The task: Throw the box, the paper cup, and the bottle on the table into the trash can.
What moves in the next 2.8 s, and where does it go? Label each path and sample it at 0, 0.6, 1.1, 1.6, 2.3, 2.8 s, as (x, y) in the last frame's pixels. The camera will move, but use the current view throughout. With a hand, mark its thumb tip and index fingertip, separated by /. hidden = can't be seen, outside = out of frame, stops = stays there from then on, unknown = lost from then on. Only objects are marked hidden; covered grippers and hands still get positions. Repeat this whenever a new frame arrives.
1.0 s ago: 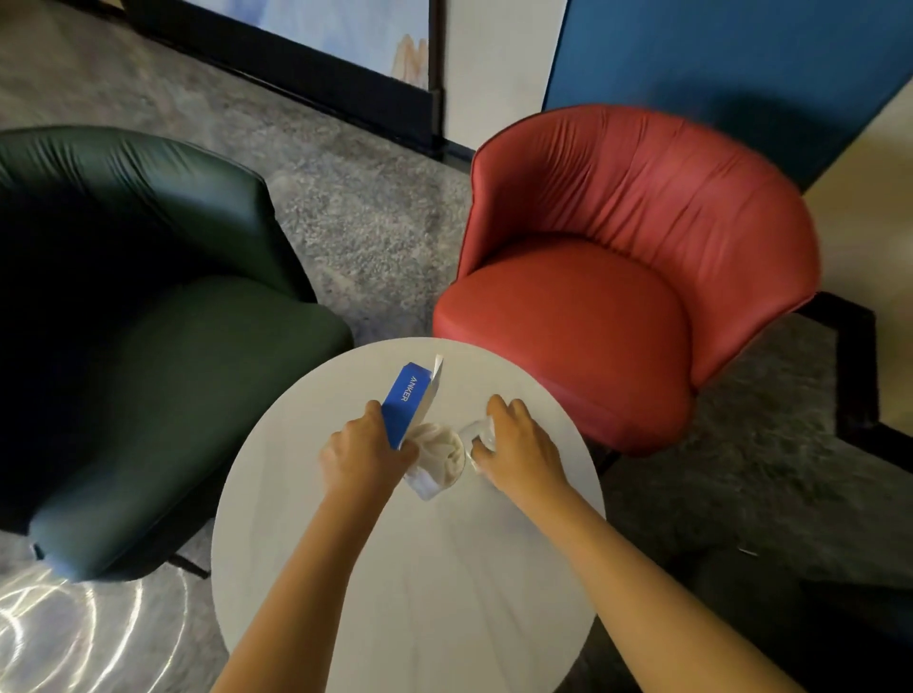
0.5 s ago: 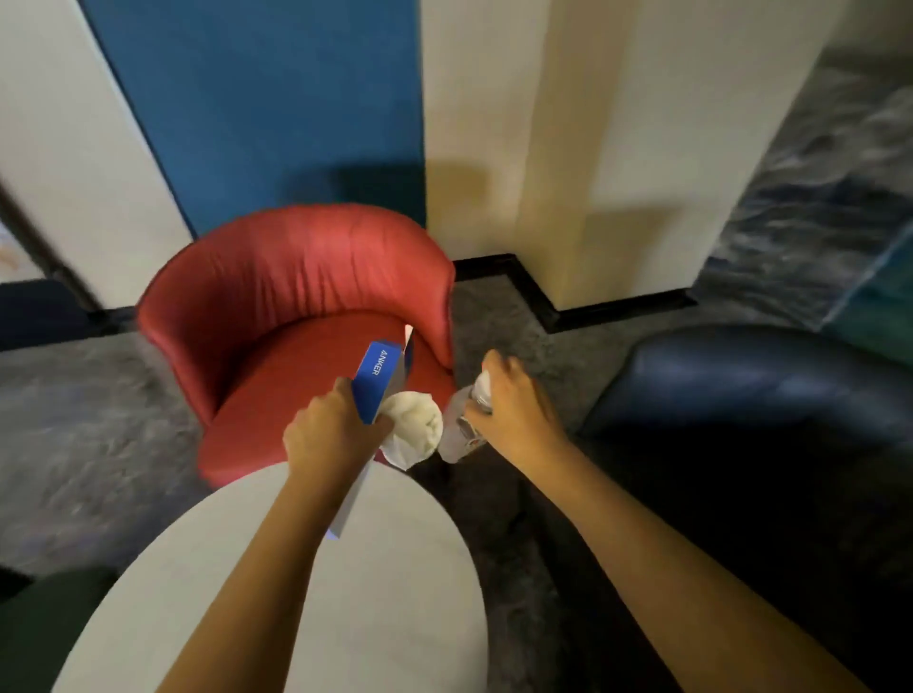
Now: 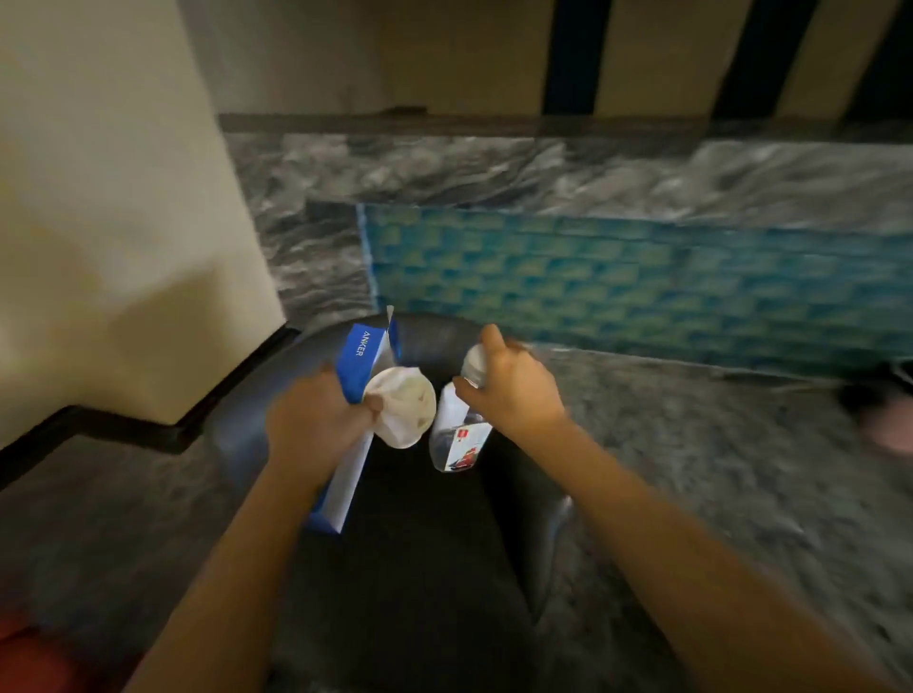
blue and white Anker box: (354, 414) (764, 307) (908, 291) outside outside outside
paper cup stuffed with tissue: (401, 406) (811, 311) outside outside outside outside
clear plastic bottle: (461, 419) (878, 338) outside outside outside outside
left hand: (376, 389)/(343, 381) (800, 294)/(770, 282) outside outside outside outside
right hand: (456, 375)/(482, 340) (887, 298)/outside outside outside outside outside

